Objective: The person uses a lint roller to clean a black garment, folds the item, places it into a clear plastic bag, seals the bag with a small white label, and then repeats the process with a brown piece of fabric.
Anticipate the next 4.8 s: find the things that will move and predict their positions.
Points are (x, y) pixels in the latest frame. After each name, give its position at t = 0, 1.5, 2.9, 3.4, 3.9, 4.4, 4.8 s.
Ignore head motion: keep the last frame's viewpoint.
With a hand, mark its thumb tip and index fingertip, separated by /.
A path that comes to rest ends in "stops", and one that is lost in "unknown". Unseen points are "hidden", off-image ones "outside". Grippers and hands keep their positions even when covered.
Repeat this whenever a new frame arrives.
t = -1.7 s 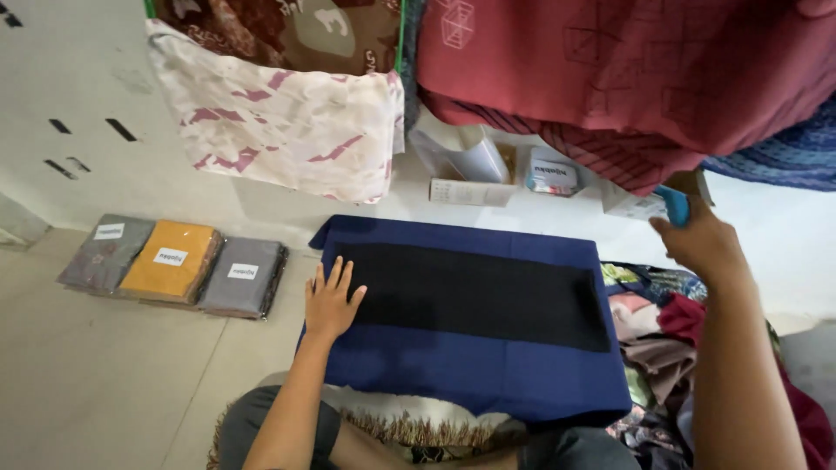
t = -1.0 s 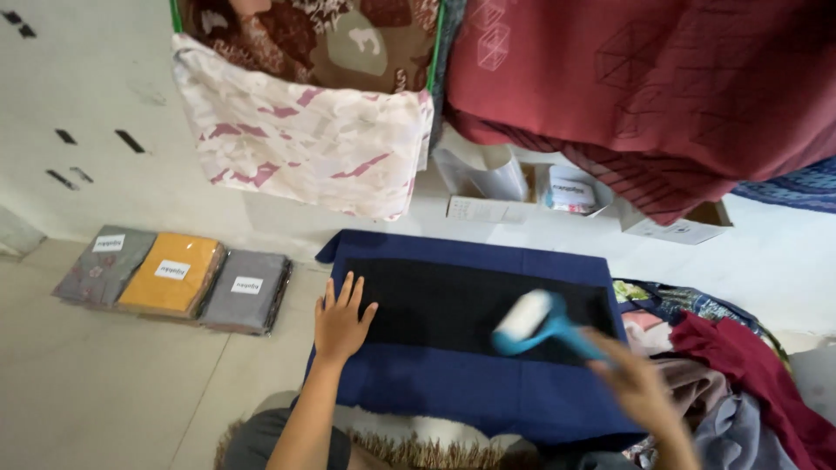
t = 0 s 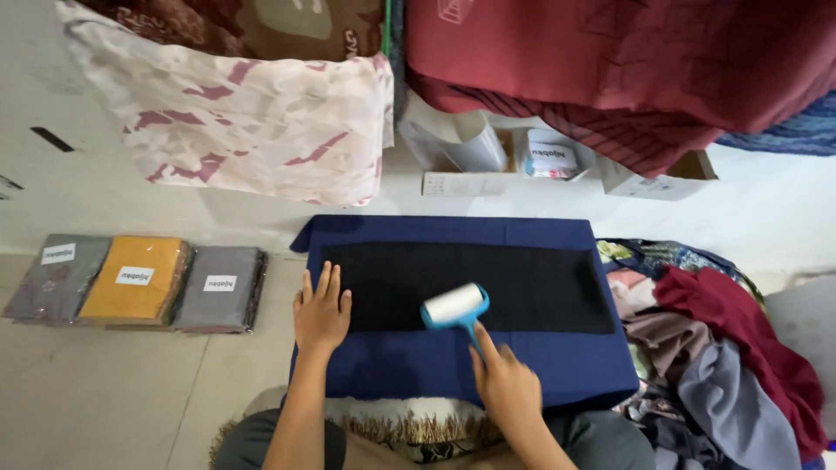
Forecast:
blue lint roller: (460, 313) (509, 313) (561, 249) (601, 330) (602, 272) (640, 317) (711, 170)
left hand: (347, 294)/(336, 269) (349, 295)/(336, 270) (347, 299)/(333, 275) (347, 301)/(332, 278) (346, 300)/(331, 277) (346, 299)/(331, 275) (339, 299)/(323, 283)
right hand: (473, 351)/(476, 325) (520, 364)/(528, 337) (563, 281)/(577, 263) (612, 380)/(627, 354) (606, 308)/(619, 290) (657, 368)/(673, 342) (722, 215)/(741, 191)

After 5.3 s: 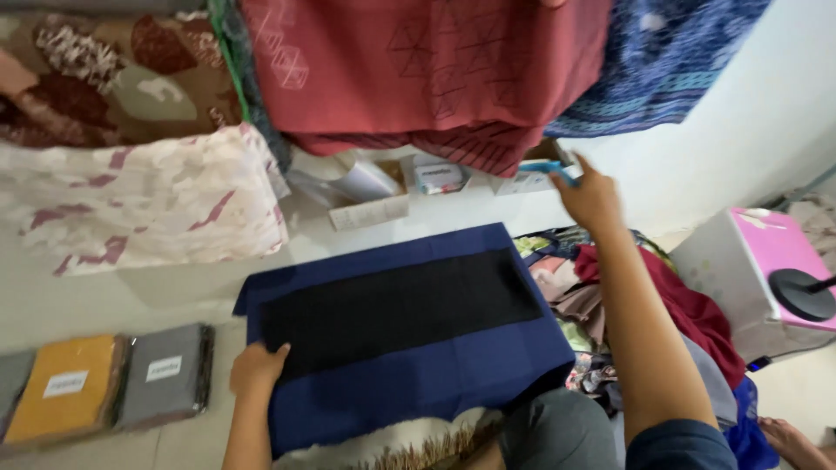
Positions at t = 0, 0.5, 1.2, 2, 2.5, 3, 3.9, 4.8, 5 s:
black garment: (398, 311) (393, 311) (411, 297) (452, 291) (455, 294) (457, 292) (467, 293) (419, 336) (395, 283)
left hand: (285, 349)/(266, 360) (276, 353)/(261, 314) (344, 305)/(330, 258) (514, 297)/(501, 261) (522, 301)/(510, 264) (429, 300)/(422, 277) (386, 296)/(401, 289) (359, 257)/(355, 246) (343, 241)/(333, 225)
right hand: (554, 177)/(574, 155) (399, 359)/(378, 282) (405, 349)/(380, 268) (536, 300)/(533, 288) (525, 305)/(522, 291) (505, 275)/(500, 262) (406, 341)/(420, 332) (477, 232)/(468, 227) (450, 204)/(444, 197)

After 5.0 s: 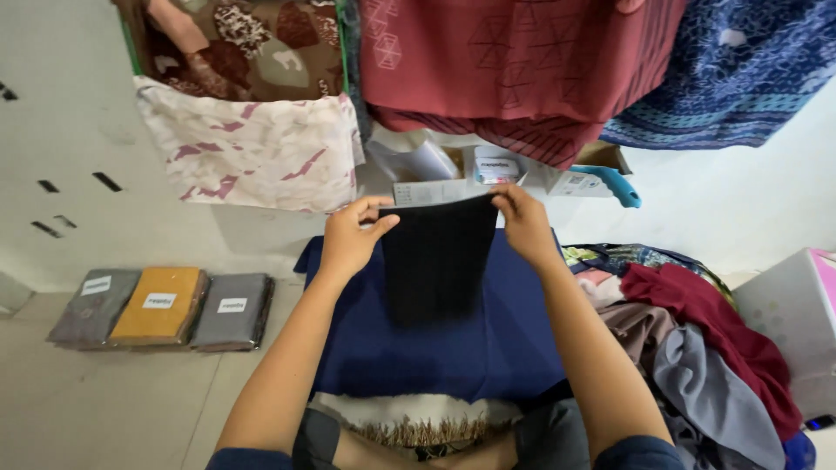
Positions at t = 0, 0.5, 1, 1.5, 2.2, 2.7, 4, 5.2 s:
black garment: (436, 261) (416, 308) (411, 298) (409, 282) (407, 287) (429, 285) (417, 304) (514, 318)
left hand: (397, 218)/(390, 204) (388, 377)/(396, 368) (397, 342)/(389, 338) (377, 266)/(369, 269) (387, 267)/(369, 270) (402, 305)/(402, 290) (405, 293)/(390, 292) (441, 210)/(426, 198)
right hand: (494, 199)/(490, 193) (488, 353)/(476, 347) (468, 325)/(464, 323) (438, 251)/(441, 254) (417, 263)/(438, 256) (473, 301)/(457, 282) (409, 290)/(408, 266) (517, 310)/(515, 287)

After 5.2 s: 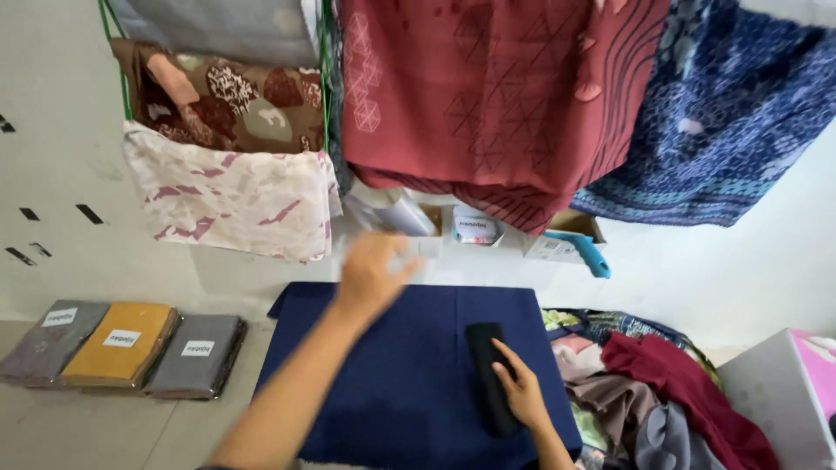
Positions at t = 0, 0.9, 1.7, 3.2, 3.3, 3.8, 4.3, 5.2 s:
black garment: (491, 376) (496, 382) (500, 377) (499, 377) (498, 376) (473, 384) (445, 391) (416, 374)
clear plastic bag: hidden (393, 197) (376, 366) (366, 360) (366, 359) (370, 359) (368, 350) (374, 341)
left hand: (417, 260)/(403, 247) (375, 173)/(381, 158) (377, 407)/(392, 410) (409, 375)/(410, 368) (408, 373)/(408, 370) (410, 361)/(409, 361) (414, 363)/(414, 363) (360, 371)/(380, 377)
right hand: (494, 367)/(494, 343) (500, 371)/(501, 351) (505, 369)/(505, 348) (502, 368)/(503, 348) (502, 368)/(503, 347) (473, 377)/(465, 357) (433, 383)/(428, 358) (416, 376)/(403, 343)

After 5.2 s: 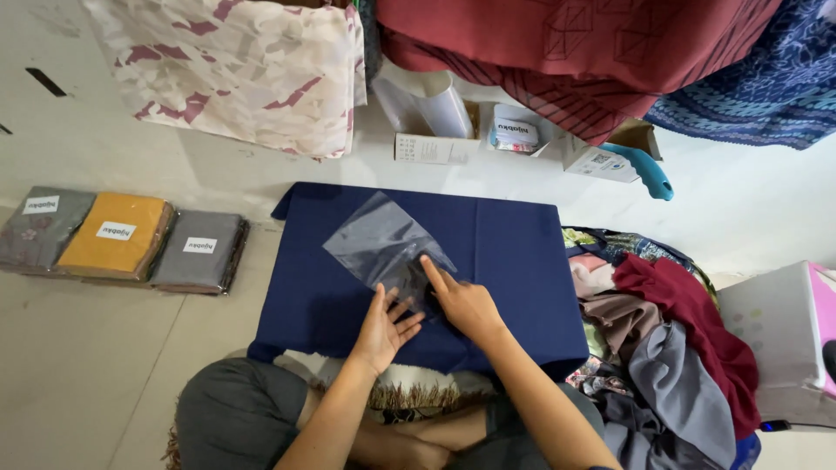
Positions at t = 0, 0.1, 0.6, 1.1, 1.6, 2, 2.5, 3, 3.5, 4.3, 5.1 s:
black garment: (438, 290) (437, 291) (441, 293) (443, 303) (436, 301) (441, 298) (436, 296) (442, 306) (395, 264) (377, 255) (384, 272)
clear plastic bag: (391, 253) (388, 253) (393, 259) (391, 261) (388, 270) (393, 264) (389, 262) (387, 262) (388, 264) (380, 264) (403, 276)
left hand: (377, 283)/(395, 289) (376, 284)/(392, 288) (369, 292)/(382, 293) (373, 293)/(384, 292) (384, 295)/(345, 276) (442, 291)/(450, 268) (441, 307)/(449, 273) (441, 306)/(448, 271) (440, 301)/(444, 266) (403, 281)/(405, 244) (421, 279)/(414, 247)
right hand: (436, 291)/(426, 258) (434, 293)/(422, 259) (438, 330)/(446, 299) (420, 323)/(406, 293) (428, 331)/(416, 306) (437, 339)/(432, 302) (435, 331)/(430, 304) (457, 344)/(445, 317) (424, 312)/(421, 293) (416, 315)/(399, 299) (483, 282)/(476, 279)

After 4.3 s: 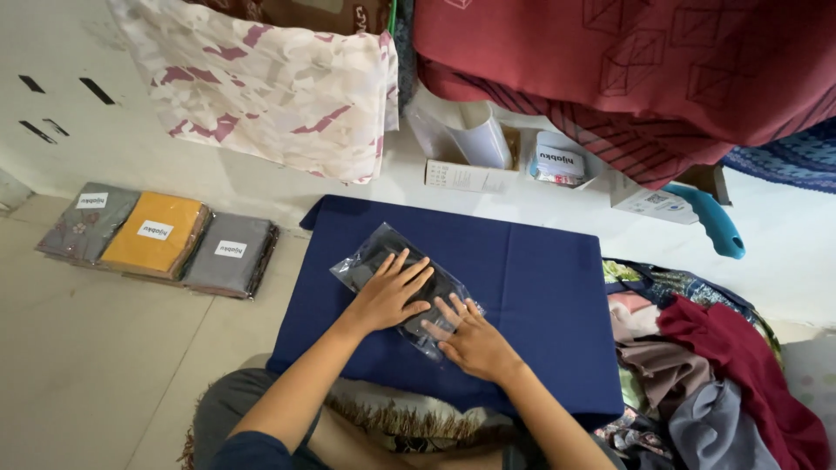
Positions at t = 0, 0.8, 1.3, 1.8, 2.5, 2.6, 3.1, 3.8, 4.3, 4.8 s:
black garment: (405, 277) (411, 297) (430, 303) (430, 303) (435, 283) (448, 257) (452, 299) stops
clear plastic bag: (408, 287) (430, 302) (444, 308) (444, 308) (456, 290) (474, 261) (471, 302) stops
left hand: (430, 308)/(435, 269) (449, 308)/(444, 273) (422, 302)/(425, 270) (423, 302)/(426, 274) (403, 260)/(402, 250) (408, 263)/(409, 249) (440, 315)/(432, 282) (458, 305)/(447, 268) (352, 268)/(351, 247) (349, 266)/(355, 252)
right hand: (441, 344)/(424, 324) (515, 315)/(508, 311) (423, 311)/(453, 278) (425, 310)/(457, 279) (516, 269)/(519, 270) (537, 269)/(538, 266) (524, 336)/(520, 315) (466, 299)/(487, 275) (554, 157)/(556, 150) (566, 163)/(564, 154)

